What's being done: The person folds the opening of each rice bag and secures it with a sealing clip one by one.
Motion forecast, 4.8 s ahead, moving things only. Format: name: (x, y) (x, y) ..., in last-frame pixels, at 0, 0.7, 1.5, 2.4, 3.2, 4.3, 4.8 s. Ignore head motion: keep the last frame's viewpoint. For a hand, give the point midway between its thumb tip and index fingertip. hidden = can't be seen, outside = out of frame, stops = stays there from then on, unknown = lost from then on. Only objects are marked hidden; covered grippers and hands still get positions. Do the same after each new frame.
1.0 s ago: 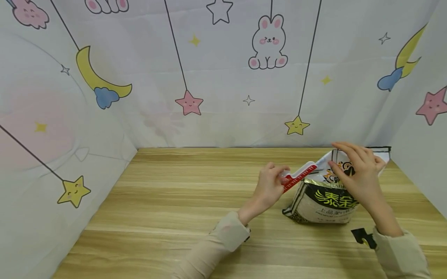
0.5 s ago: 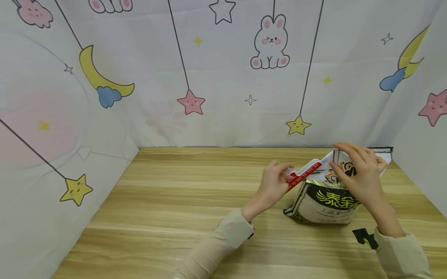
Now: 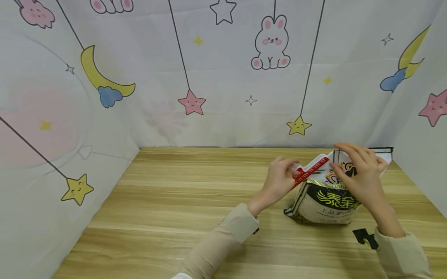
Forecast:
red and white sealing clip: (310, 169) (319, 162) (326, 156) (328, 154) (325, 159) (323, 159) (322, 162)
left hand: (291, 168) (299, 162) (307, 156) (309, 154) (309, 154) (302, 163) (301, 177)

